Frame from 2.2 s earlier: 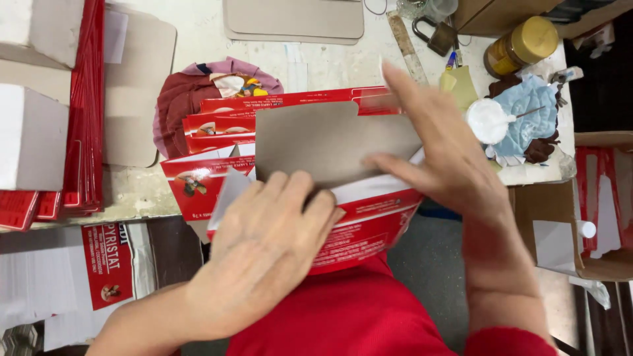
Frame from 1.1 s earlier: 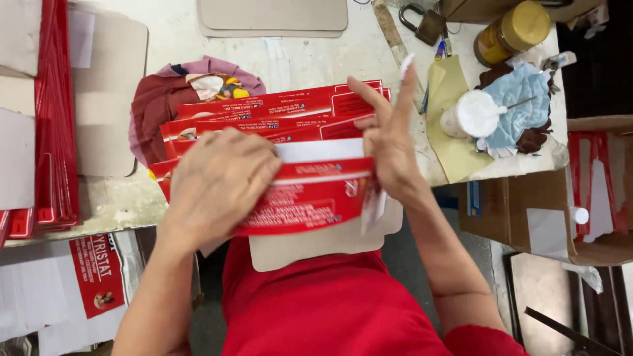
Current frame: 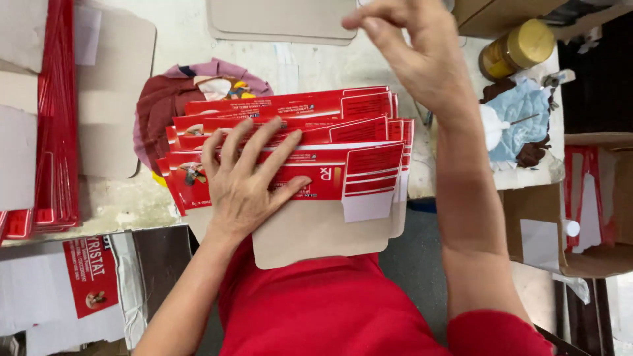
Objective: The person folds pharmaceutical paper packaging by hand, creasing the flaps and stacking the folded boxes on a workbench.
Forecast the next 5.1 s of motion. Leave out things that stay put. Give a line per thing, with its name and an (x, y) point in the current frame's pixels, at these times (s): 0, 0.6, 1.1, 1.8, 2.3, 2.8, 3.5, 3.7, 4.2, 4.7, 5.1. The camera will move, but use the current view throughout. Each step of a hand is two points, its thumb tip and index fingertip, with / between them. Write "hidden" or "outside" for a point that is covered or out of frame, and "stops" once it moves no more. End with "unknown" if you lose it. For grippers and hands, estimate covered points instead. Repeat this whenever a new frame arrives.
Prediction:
round patchwork cloth pad: (198, 97) (171, 95) (368, 135) (395, 113) (446, 40) stops
stack of folded red cartons: (292, 127) (292, 127) (292, 127) (292, 127) (298, 140) (300, 168) (292, 99) (276, 105) (290, 109) (244, 105) (259, 110)
left hand: (307, 177)/(294, 134) (306, 176)/(291, 147) (310, 179)/(291, 152) (297, 177)/(297, 143) (293, 170)/(280, 80) (286, 201)/(274, 147) (239, 145)/(221, 15) (283, 143)/(243, 99) (257, 165)/(247, 70) (324, 180)/(305, 36) (307, 159)/(297, 35)
right hand: (356, 47)/(361, 1) (205, 63)/(164, 6) (345, 164)/(350, 132) (433, 63)/(441, 33) (330, 157)/(324, 59) (352, 196)/(326, 99) (326, 166)/(340, 4) (284, 133)/(272, 18) (352, 178)/(360, 22) (363, 143)/outside (526, 116)/(614, 72)

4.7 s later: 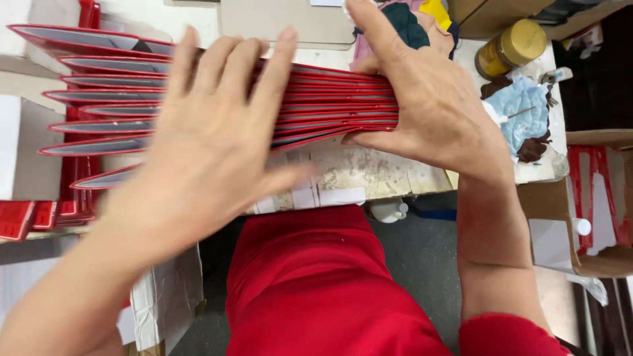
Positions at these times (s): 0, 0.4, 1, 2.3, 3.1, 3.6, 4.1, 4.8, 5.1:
red printed medicine carton: hidden hidden hidden (291, 174) (281, 156) (285, 177) (285, 177) hidden hidden
stack of folded red cartons: (232, 104) (247, 110) (245, 115) (282, 144) (281, 137) (183, 115) stops
red printed medicine carton: (282, 18) (282, 18) (282, 18) (282, 18) (282, 18) (269, 15) (253, 11) (269, 153) (277, 149)
left hand: (310, 173)/(281, 32) (294, 155)/(276, 34) (299, 161)/(281, 41) (310, 142)/(301, 89) (300, 123)/(286, 88) (299, 135)/(286, 94) (284, 133)/(277, 100) (130, 115)/(171, 99) (172, 149)/(187, 113)
right hand: (348, 138)/outside (502, 105)/(581, 58) (483, 141)/(504, 102) (393, 123)/(479, 41) (360, 91)/(410, 34) unknown

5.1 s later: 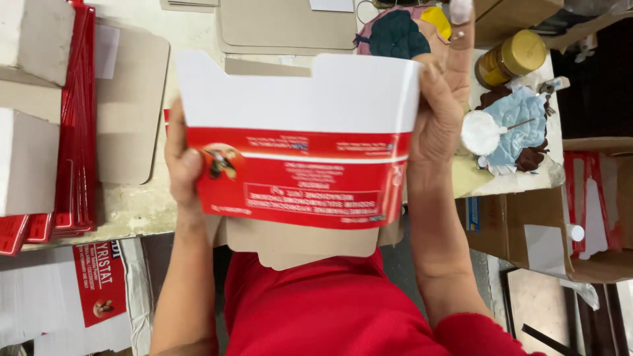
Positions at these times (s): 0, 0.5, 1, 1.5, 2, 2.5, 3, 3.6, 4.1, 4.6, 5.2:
red printed medicine carton: (297, 158) (301, 169) (280, 174) (317, 165) (320, 163) (328, 162) (313, 168) (283, 172) (298, 171) (327, 185) (342, 204)
left hand: (185, 152)/(199, 116) (205, 180)/(217, 154) (204, 170)/(152, 121) (290, 177)/(233, 125) (292, 176)/(241, 122) (286, 180)/(235, 126) (285, 178)/(232, 139) (280, 175)/(230, 156) (273, 136)/(292, 78) (324, 186)/(316, 164) (351, 196)/(340, 186)
right hand: (414, 75)/(447, 23) (398, 102)/(425, 64) (318, 144)/(364, 69) (374, 132)/(428, 77) (511, 157)/(497, 134) (433, 121)/(412, 102) (429, 117)/(432, 120) (274, 139)/(238, 129) (383, 142)/(446, 113) (362, 207)/(381, 125) (335, 165)/(299, 87)

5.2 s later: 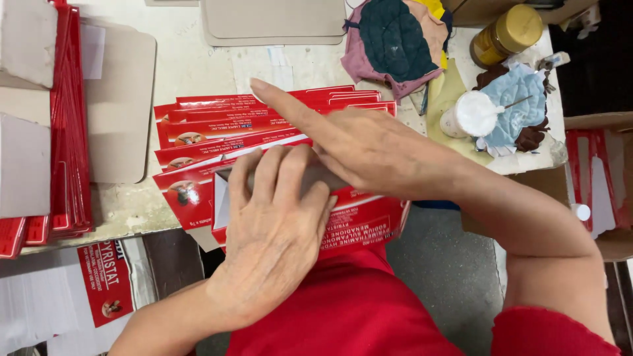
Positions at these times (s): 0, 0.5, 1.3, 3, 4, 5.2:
red printed medicine carton: (316, 208) (289, 194) (280, 182) (283, 177) stops
left hand: (330, 198)/(319, 188) (275, 171)/(268, 170) (272, 136)/(255, 106) stops
right hand: (317, 164)/(273, 88) (388, 124)/(405, 68) (335, 113)/(329, 74) (337, 111)/(335, 71) stops

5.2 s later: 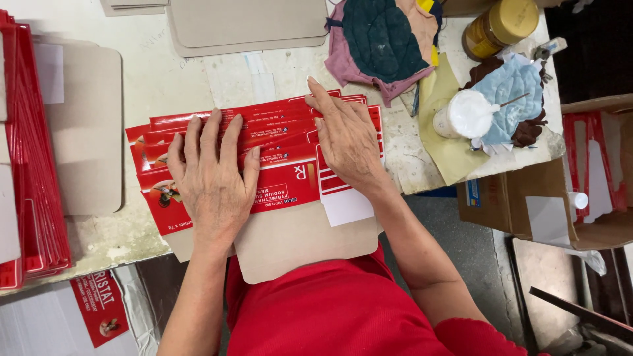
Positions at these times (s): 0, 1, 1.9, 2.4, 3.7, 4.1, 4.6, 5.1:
red printed medicine carton: (267, 191) (268, 190) (259, 198) (258, 206) hidden hidden hidden hidden
red printed medicine carton: (247, 21) (247, 21) (243, 11) hidden (274, 195) (247, 204) (285, 179) (280, 174)
left hand: (256, 148)/(234, 120) (256, 147)/(234, 119) (245, 150)/(242, 118) (225, 154)/(217, 123) (184, 206)/(201, 169) (142, 202)/(133, 187) (263, 199)/(191, 151) (271, 193)/(203, 146)
right hand: (321, 119)/(315, 79) (321, 118)/(316, 80) outside unknown

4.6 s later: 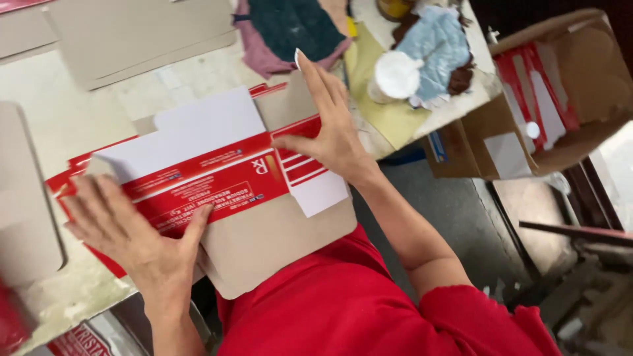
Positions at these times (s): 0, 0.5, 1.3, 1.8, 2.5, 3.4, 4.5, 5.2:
stack of folded red cartons: (74, 176) (74, 176) (74, 176) (74, 176) (74, 176) (74, 176) (74, 176) (194, 152)
red printed medicine carton: (223, 183) (225, 181) (219, 187) (204, 200) (172, 219) (195, 244) (217, 235) (209, 212)
left hand: (211, 210)/(112, 182) (218, 202)/(127, 174) (210, 213)/(123, 189) (202, 211)/(139, 216) (159, 211)/(122, 165) (233, 249)/(219, 256) (209, 230)/(203, 227) (197, 204)/(138, 117)
right hand: (272, 144)/(304, 55) (418, 89)/(395, 72) (320, 94)/(304, 86) (168, 168)/(119, 169) (263, 137)/(288, 84) (222, 175)/(140, 70) (278, 126)/(290, 41) (237, 181)/(183, 73)

